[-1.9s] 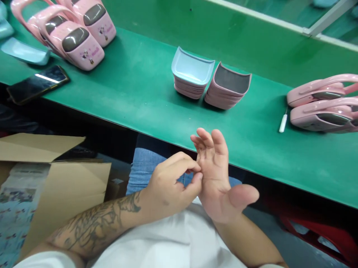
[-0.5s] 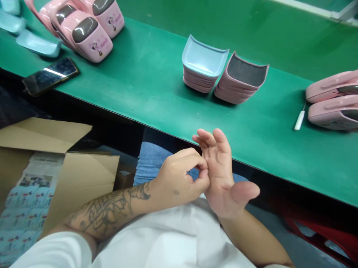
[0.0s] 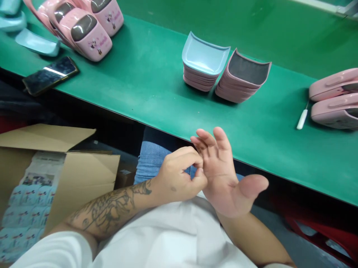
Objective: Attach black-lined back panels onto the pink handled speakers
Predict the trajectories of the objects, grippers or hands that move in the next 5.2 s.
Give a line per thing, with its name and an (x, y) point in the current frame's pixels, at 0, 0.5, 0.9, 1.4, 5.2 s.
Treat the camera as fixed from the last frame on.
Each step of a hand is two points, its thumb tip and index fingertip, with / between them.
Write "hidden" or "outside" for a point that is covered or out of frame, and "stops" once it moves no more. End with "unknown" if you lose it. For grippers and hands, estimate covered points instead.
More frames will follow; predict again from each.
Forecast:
left hand: (197, 169)/(200, 174) (181, 160)/(187, 155) (207, 191)/(214, 167) (186, 175)/(195, 157) unknown
right hand: (263, 166)/(215, 129) (261, 136)/(213, 121) (252, 135)/(204, 121) (251, 138)/(194, 126) unknown

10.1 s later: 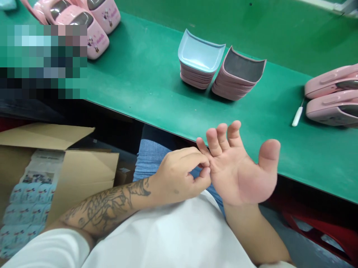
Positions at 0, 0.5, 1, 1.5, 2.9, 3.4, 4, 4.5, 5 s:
left hand: (203, 166)/(207, 171) (198, 169)/(201, 173) (207, 168)/(212, 169) (214, 176)/(214, 173) (210, 169)/(210, 166) (203, 169)/(204, 168) (192, 177)/(195, 181) (199, 189)/(194, 183) (123, 132)/(123, 137)
right hand: (274, 138)/(241, 123) (267, 137)/(241, 121) (263, 142)/(244, 118) (269, 138)/(249, 113) (265, 135)/(247, 112) (256, 138)/(241, 117) (268, 136)/(241, 122) (250, 146)/(221, 138) (192, 136)/(188, 129)

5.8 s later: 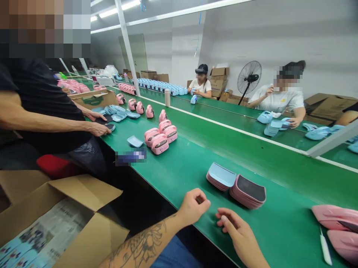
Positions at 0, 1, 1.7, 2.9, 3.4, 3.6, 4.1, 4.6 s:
left hand: (210, 204)/(205, 205) (212, 202)/(207, 210) (213, 202)/(211, 208) (213, 197)/(213, 204) stops
right hand: (221, 216)/(217, 212) (218, 216)/(217, 206) (217, 216)/(215, 209) (223, 223)/(221, 216) (224, 222)/(221, 215) stops

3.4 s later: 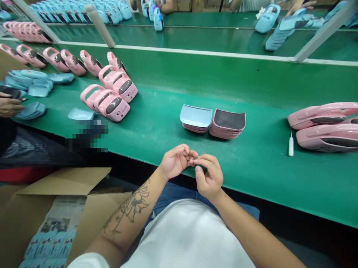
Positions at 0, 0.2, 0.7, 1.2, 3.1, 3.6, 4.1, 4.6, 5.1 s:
pink handled speaker: (92, 63) (92, 63) (92, 63) (92, 63) (92, 63) (128, 76) (154, 71) (163, 136) (164, 138)
left hand: (185, 148)/(187, 154) (185, 148)/(187, 154) (186, 148)/(188, 154) (186, 149)/(189, 154) (137, 94)/(136, 90) (124, 55)/(118, 54) (140, 53)/(139, 64) (157, 134)/(154, 136) (164, 152)/(154, 121)

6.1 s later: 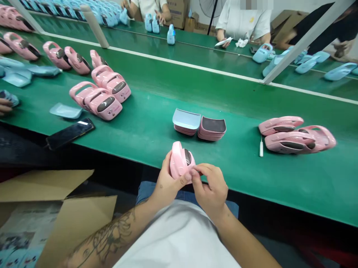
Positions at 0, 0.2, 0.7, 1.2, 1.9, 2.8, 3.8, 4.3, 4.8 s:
pink handled speaker: (182, 162) (175, 167) (173, 169) (175, 170) (180, 170) (186, 174) (184, 161) (182, 161) (180, 162)
right hand: (195, 171)/(193, 169) (192, 175)/(189, 171) (182, 188)/(192, 157) (183, 194)/(188, 163) (185, 190)/(180, 167) (189, 195)/(192, 169) (195, 164)/(197, 162) (192, 158)/(180, 166) (191, 163)/(180, 171)

